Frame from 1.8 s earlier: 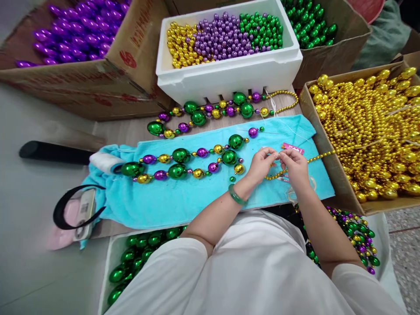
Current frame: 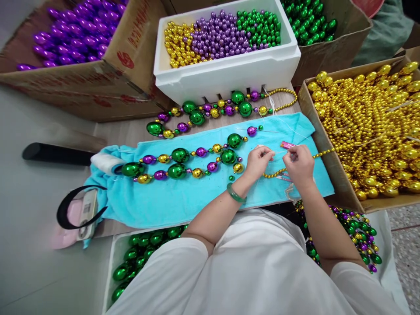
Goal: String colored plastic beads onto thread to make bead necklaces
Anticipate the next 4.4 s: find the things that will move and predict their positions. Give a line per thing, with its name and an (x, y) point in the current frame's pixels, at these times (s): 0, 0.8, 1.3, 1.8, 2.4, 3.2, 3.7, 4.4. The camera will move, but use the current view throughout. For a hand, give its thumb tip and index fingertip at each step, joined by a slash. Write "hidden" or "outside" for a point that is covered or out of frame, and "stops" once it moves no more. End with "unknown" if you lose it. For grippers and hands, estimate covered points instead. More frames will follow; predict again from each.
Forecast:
left hand: (274, 153)/(274, 157) (277, 154)/(276, 158) (278, 155)/(276, 158) (276, 153)/(274, 156) (270, 150)/(268, 153) (284, 157)/(281, 161) (281, 157)/(281, 160) (280, 159)/(277, 161)
right hand: (289, 154)/(287, 156) (286, 150)/(286, 153) (289, 147)/(290, 149) (283, 153)/(282, 148) (294, 147)/(293, 149) (285, 153)/(283, 154) (287, 154)/(284, 156) (293, 150)/(291, 154)

